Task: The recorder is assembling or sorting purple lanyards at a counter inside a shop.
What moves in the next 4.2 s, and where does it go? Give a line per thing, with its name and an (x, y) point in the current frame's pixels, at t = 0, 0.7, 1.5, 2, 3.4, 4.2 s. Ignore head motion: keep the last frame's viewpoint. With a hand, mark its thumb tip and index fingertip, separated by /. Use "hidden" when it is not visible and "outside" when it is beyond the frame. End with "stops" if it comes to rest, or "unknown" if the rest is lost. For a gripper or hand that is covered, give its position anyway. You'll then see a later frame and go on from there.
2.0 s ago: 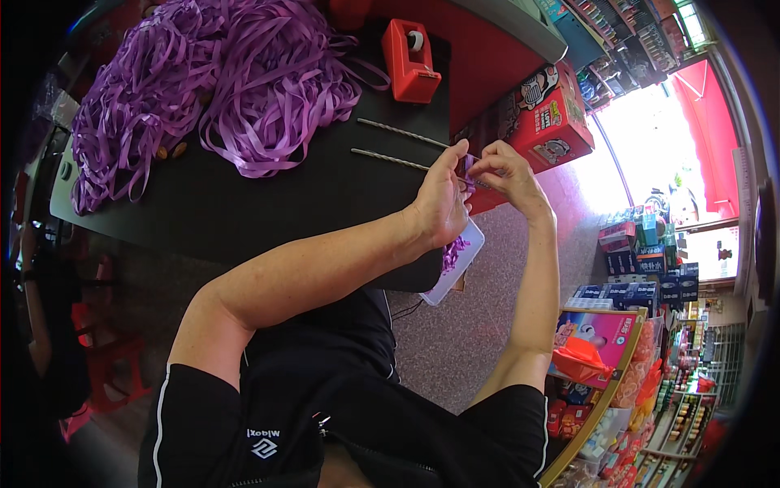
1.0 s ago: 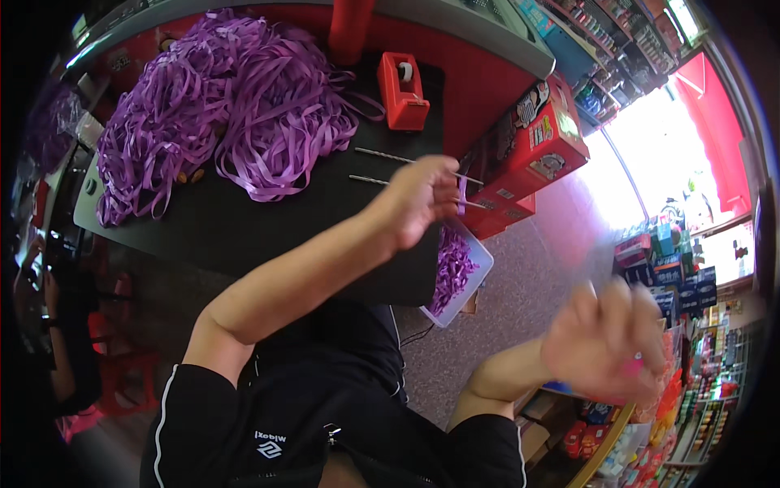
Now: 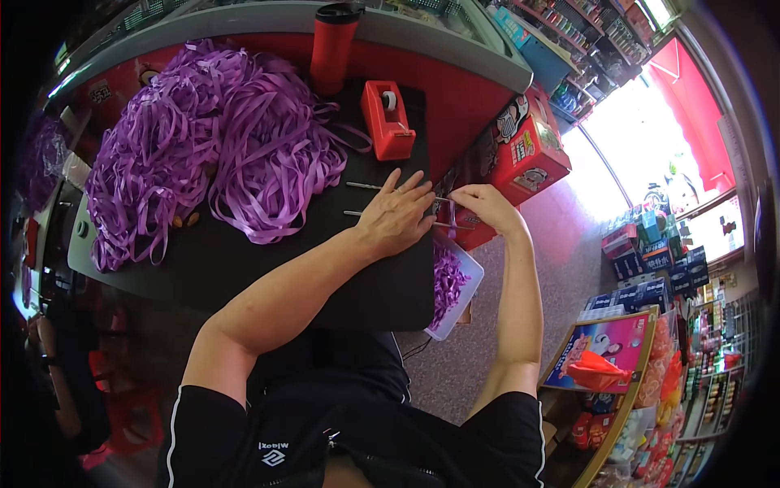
right hand: (454, 196)/(451, 197) (460, 198)/(453, 203) (461, 219)/(456, 222) (455, 201)/(451, 200) (470, 203)/(464, 203) (467, 258)/(466, 255)

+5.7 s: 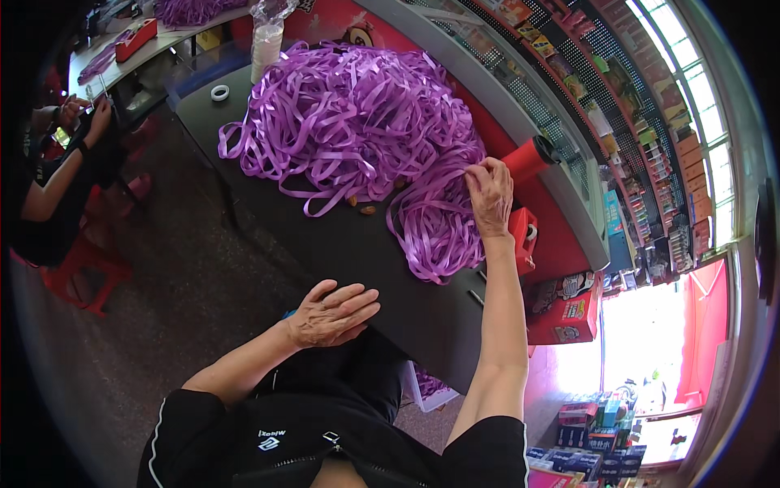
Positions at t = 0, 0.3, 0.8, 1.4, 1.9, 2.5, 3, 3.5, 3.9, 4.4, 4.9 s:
purple ribbon loop: (468, 178) (489, 192) (546, 238) (552, 256) (568, 252) (543, 277) (569, 297) (580, 295) (538, 280) (532, 337) (538, 343)
loose bunch of purple ribbons: (439, 220) (439, 220) (439, 220) (454, 231) (451, 183) (444, 211) (435, 238) (433, 235) (486, 193) (475, 172) (450, 222)
left hand: (359, 323)/(378, 307) (355, 320)/(374, 304) (396, 272)/(417, 253) (453, 217)/(461, 216) (419, 87)/(422, 93) (414, 168)/(439, 161) (459, 237)/(495, 255) (454, 228)/(465, 234) (535, 123)/(541, 132) (489, 62)/(493, 75) (473, 193)/(491, 185)
right hand: (471, 176)/(474, 169) (530, 166)/(530, 160) (605, 218)/(600, 207) (613, 252)/(609, 240) (629, 284)/(626, 274) (602, 254)/(598, 246) (647, 261)/(639, 246) (649, 299)/(644, 291) (536, 318)/(538, 315) (572, 371)/(568, 367) (605, 367)/(602, 367)

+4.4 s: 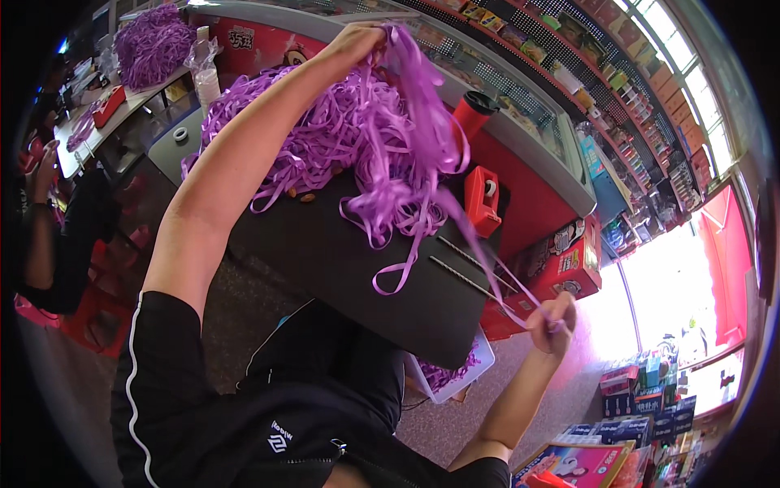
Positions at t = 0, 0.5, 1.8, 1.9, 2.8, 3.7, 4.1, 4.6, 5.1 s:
purple ribbon loop: (502, 290) (515, 297) (541, 345) (549, 364) (504, 348) (505, 284) (498, 283) (491, 283) (489, 292)
loose bunch of purple ribbons: (405, 140) (392, 199) stops
left hand: (383, 37)/(391, 46) (404, 159)/(420, 146) (509, 317)/(537, 290) (518, 360)/(544, 326) (526, 349)/(518, 348) (515, 272)/(507, 271) (507, 268)/(506, 265) (501, 276)/(498, 272) (499, 281)/(497, 278)
right hand: (561, 321)/(556, 318) (604, 309)/(600, 310) (584, 334)/(586, 326) (597, 351)/(599, 346) (526, 359)/(526, 351) (506, 301)/(509, 299) (492, 289)/(497, 290) (490, 288)/(494, 289) (492, 292)/(494, 282)

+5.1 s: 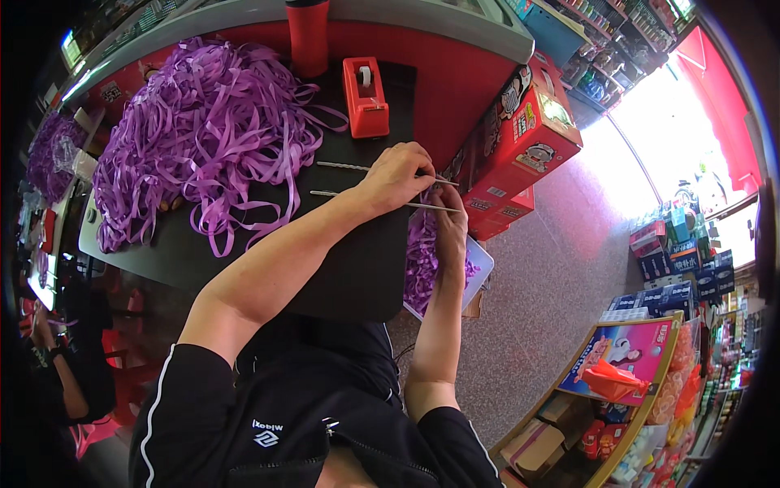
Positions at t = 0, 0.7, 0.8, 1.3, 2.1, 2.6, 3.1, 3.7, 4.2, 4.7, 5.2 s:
purple ribbon loop: (429, 198) (430, 203) (428, 206) (418, 207) (420, 212) (411, 215) (408, 213) (413, 217) (411, 217) (413, 226) (413, 245)
right hand: (436, 195)/(436, 182) (424, 222)/(431, 213) (424, 223)/(430, 215) (409, 254)/(413, 249) (422, 254)/(421, 252) (406, 250)/(409, 248) (400, 240)/(401, 237) (403, 254)/(403, 254) (401, 254)/(402, 248) (400, 281)/(404, 275) (398, 318)/(402, 313)

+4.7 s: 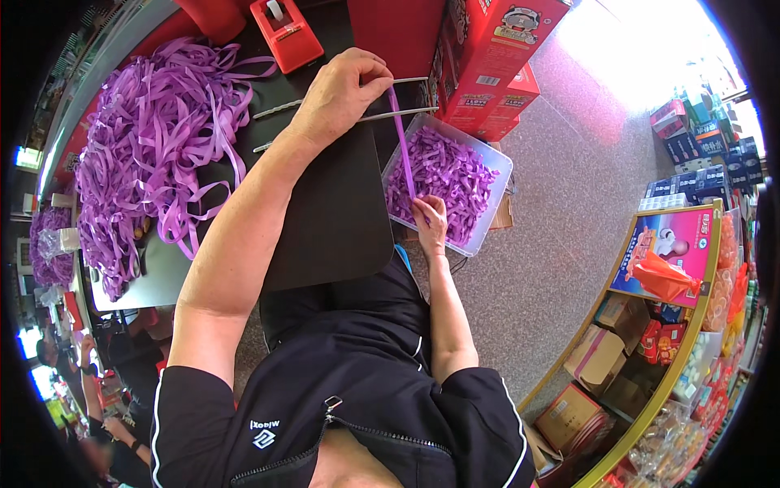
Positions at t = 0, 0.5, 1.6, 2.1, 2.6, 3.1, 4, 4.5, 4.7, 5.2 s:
purple ribbon loop: (402, 144) (405, 166) (445, 191) (448, 82) (413, 19) (392, 65) (407, 128) (416, 145) (420, 133) (406, 68)
right hand: (413, 208)/(415, 201) (419, 251)/(420, 244) (465, 343)/(468, 318) (544, 2)/outside outside outside/(367, 6) (418, 188)/(410, 186) (456, 216)/(437, 217) (461, 181)/(447, 179) (406, 25)/(392, 20)

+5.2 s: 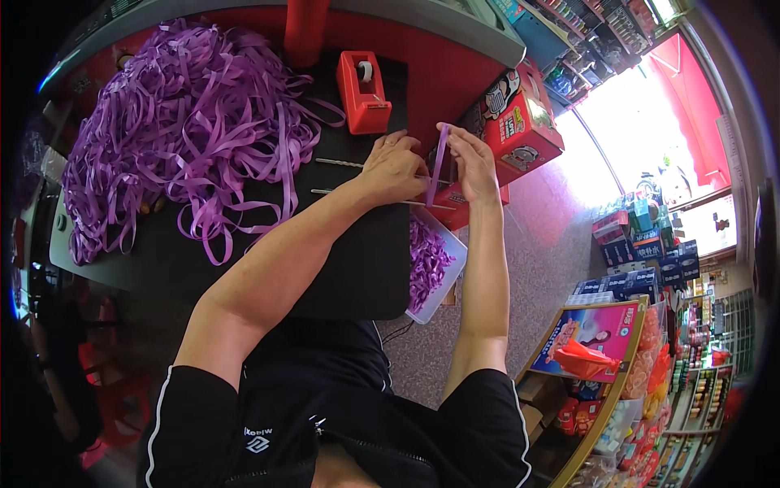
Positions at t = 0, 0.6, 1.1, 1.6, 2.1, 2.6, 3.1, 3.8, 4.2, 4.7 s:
purple ribbon loop: (436, 167) (424, 181) (426, 192) (426, 195) (432, 200) (430, 198) hidden hidden hidden hidden
left hand: (419, 179)/(420, 173) (413, 179)/(416, 172) (413, 180)/(420, 172) (420, 169)/(425, 154) (445, 175)/(448, 192) (419, 161)/(430, 172) (432, 165)/(458, 167) (430, 165)/(457, 167) (427, 165)/(462, 170) (422, 160)/(461, 165)
right hand: (452, 137)/(442, 126) (425, 154)/(412, 152) (416, 213)/(408, 209) (445, 209)/(427, 214) (458, 195)/(432, 208) (474, 162)/(463, 158) (381, 78)/(383, 92) (397, 105)/(399, 116) (397, 110)/(396, 120) (400, 111)/(398, 120)

